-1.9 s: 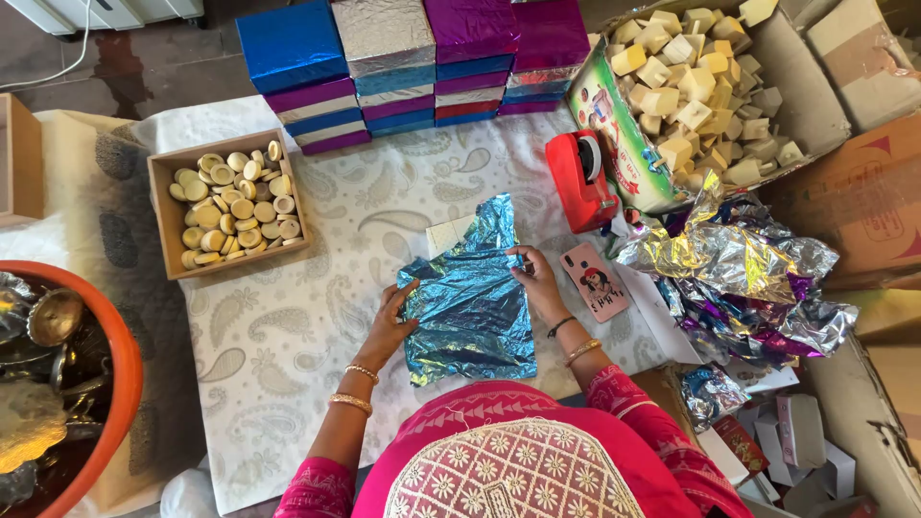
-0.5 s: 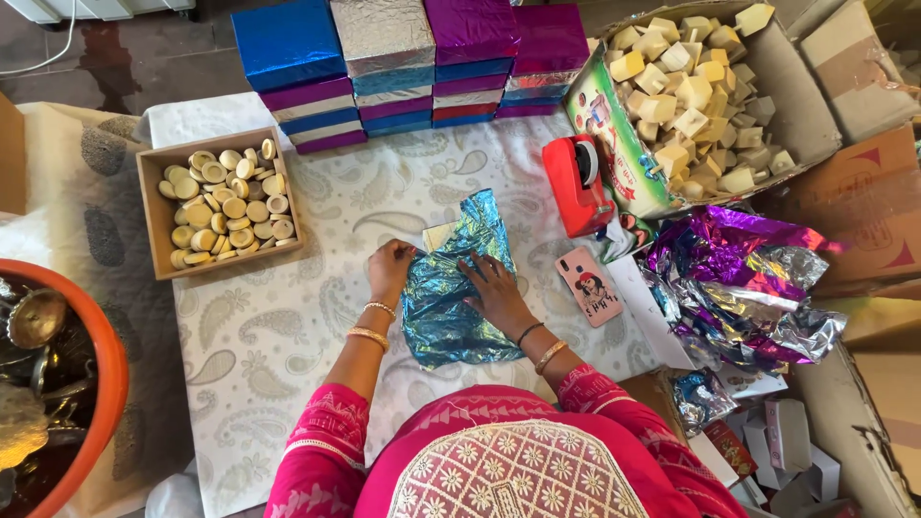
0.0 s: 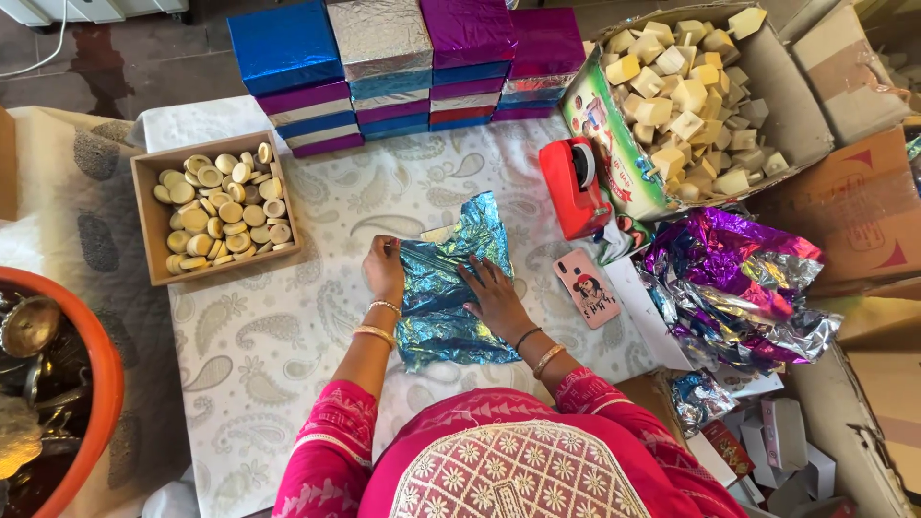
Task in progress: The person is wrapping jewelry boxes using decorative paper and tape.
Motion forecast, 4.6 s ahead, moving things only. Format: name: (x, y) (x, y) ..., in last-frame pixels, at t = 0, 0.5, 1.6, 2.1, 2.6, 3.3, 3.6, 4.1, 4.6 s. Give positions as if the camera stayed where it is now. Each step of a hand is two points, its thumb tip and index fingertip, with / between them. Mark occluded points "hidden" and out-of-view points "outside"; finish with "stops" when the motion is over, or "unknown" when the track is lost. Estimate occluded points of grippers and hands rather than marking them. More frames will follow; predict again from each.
blue and silver foil wrapping sheet: (453, 295) (454, 283) (434, 290) (420, 301) (425, 309) (422, 309) (425, 303) (436, 302) (428, 305)
small cream patterned jewelry box: (442, 236) (442, 236) (442, 236) (442, 236) (442, 236) (487, 263) (519, 265) stops
left hand: (396, 239)/(392, 243) (461, 320)/(469, 288) (449, 336)/(432, 293) (430, 343)/(406, 302) (435, 345)/(431, 306) (436, 345)/(433, 308) (440, 341)/(437, 302) (369, 362)/(399, 342) (388, 337)/(386, 331)
right hand: (465, 308)/(459, 263) (468, 300)/(459, 259) (473, 338)/(466, 303) (480, 346)/(476, 308) (502, 279)/(506, 268) (500, 270)/(497, 262) (539, 281)/(558, 254) (497, 349)/(479, 334) (502, 356)/(487, 332)

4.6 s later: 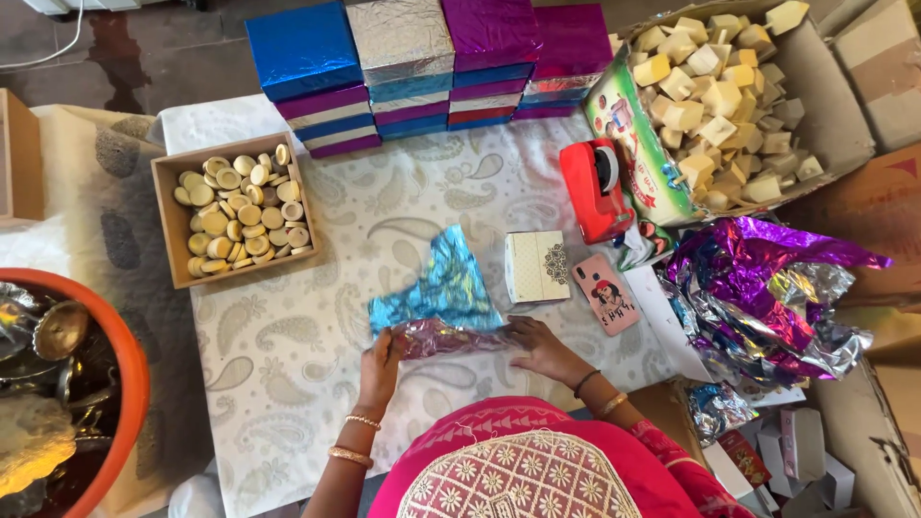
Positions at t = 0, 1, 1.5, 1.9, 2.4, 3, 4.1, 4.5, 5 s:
blue and silver foil wrapping sheet: (440, 307) (420, 223) (423, 235) (433, 258) (436, 270) stops
left hand: (401, 338)/(399, 332) (448, 270)/(439, 236) (456, 282)/(439, 241) (462, 282)/(438, 253) (429, 279)/(388, 255) (463, 254)/(447, 220) (438, 267)/(418, 233) (406, 264)/(369, 239) (414, 328)/(379, 297)
right hand: (514, 359)/(500, 334) (479, 199)/(490, 184) (484, 278)/(483, 252) (458, 259)/(453, 243) (451, 257)/(456, 220) stops

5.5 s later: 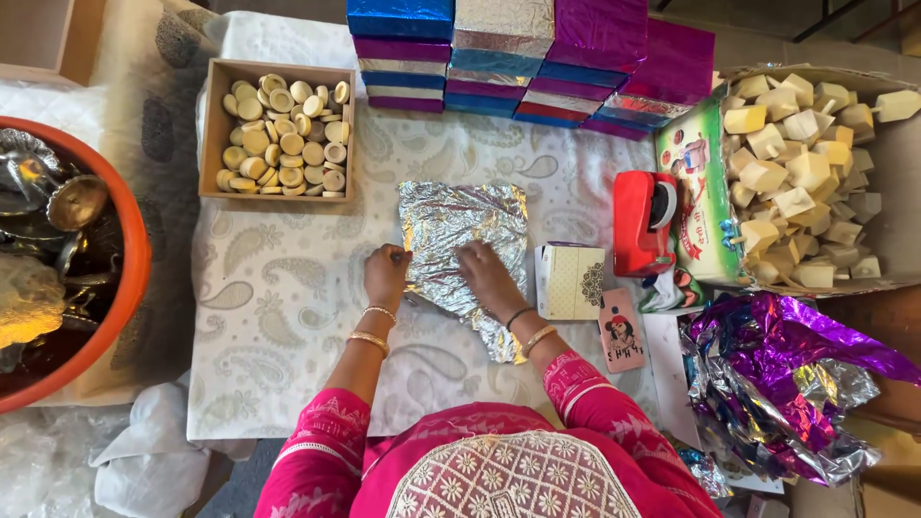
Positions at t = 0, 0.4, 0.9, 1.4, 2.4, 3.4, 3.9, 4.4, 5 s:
blue and silver foil wrapping sheet: (460, 252) (465, 253) (468, 246) (467, 249) (479, 270) (475, 277) (470, 273) stops
left hand: (409, 253)/(402, 254) (408, 253)/(400, 255) (405, 249)/(399, 251) (415, 243)/(404, 245) (458, 265)/(463, 252) (472, 272)/(471, 243) stops
right hand: (461, 270)/(454, 244) (442, 293)/(413, 285) (445, 293)/(412, 288) (452, 293)/(411, 287) (451, 316)/(444, 310) (466, 212)/(465, 193) (463, 196)/(463, 191) (456, 192)/(458, 193) (555, 205)/(569, 188)

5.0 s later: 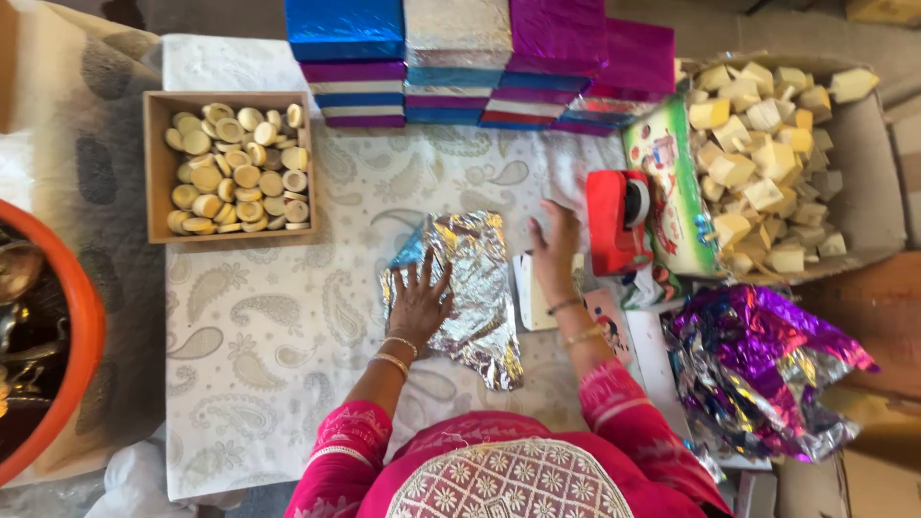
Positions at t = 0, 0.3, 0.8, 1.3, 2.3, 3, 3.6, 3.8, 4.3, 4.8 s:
small cream patterned jewelry box: (544, 291) (548, 289) (544, 291) (543, 292) (546, 294) (457, 293) (451, 299) (452, 297) stops
left hand: (451, 295)/(448, 263) (453, 295)/(448, 262) (455, 303)/(450, 265) (457, 304)/(450, 267) (455, 302)/(450, 264) (432, 281)/(429, 256) (429, 289)/(423, 266) (429, 291)/(424, 262) (432, 295)/(424, 266) (442, 374)/(437, 324)
right hand: (530, 220)/(543, 201) (556, 302)/(585, 280) (528, 274)/(550, 239) (517, 284)/(520, 259) (549, 297)/(563, 278) (461, 326)/(444, 302) (466, 336)/(474, 289) (484, 332)/(494, 298) (517, 369)/(500, 340) (494, 310)/(498, 295)

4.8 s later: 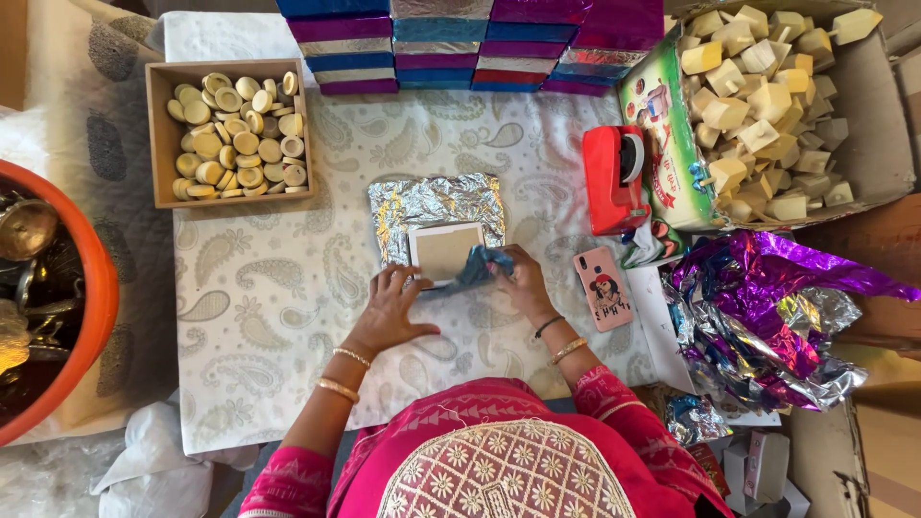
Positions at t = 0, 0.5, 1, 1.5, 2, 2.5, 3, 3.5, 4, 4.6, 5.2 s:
blue and silver foil wrapping sheet: (439, 239) (440, 236) (440, 236) (440, 236) (442, 238) (451, 236) stops
left hand: (438, 330)/(431, 282) (430, 294)/(411, 273) (405, 272)/(400, 269) (445, 313)/(456, 279) (447, 306)/(456, 275) (440, 293)/(440, 258) (446, 287)/(439, 270) (444, 281)/(436, 262) (441, 273)/(435, 257) (464, 298)/(466, 262) (459, 278)/(470, 262)
right hand: (489, 268)/(492, 254) (488, 256)/(495, 248) (484, 256)/(492, 249) (487, 256)/(496, 250) (501, 251)/(508, 243) (489, 265)/(494, 257) (464, 277)/(455, 255) (462, 270)/(453, 232) (457, 261)/(451, 227) (460, 228)/(456, 218) (456, 198)/(453, 180)

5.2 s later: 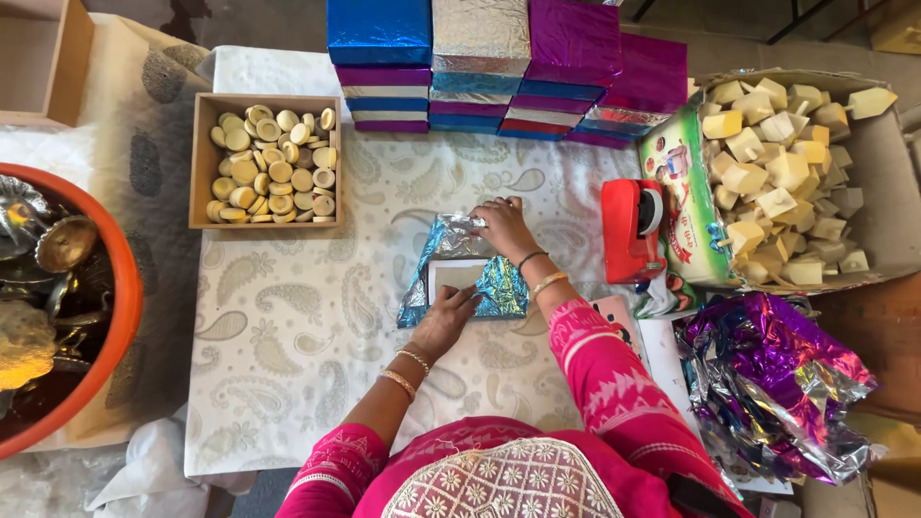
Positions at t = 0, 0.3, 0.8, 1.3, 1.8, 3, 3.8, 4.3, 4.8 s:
blue and silver foil wrapping sheet: (463, 268) (461, 277) (460, 284) (459, 288) (460, 292) (457, 286) stops
left hand: (468, 312)/(480, 297) (469, 311)/(478, 295) (467, 312)/(478, 297) (462, 308)/(476, 298) (451, 279)/(452, 232) (443, 322)/(446, 286) (441, 311)/(476, 286) stops
right hand: (471, 233)/(469, 216) (475, 259)/(478, 250) (485, 301)/(473, 283) (479, 320)/(476, 288) (478, 325)/(471, 288) (481, 321)/(467, 290) (483, 314)/(493, 290) (527, 268)/(515, 248) (533, 259)/(532, 246)

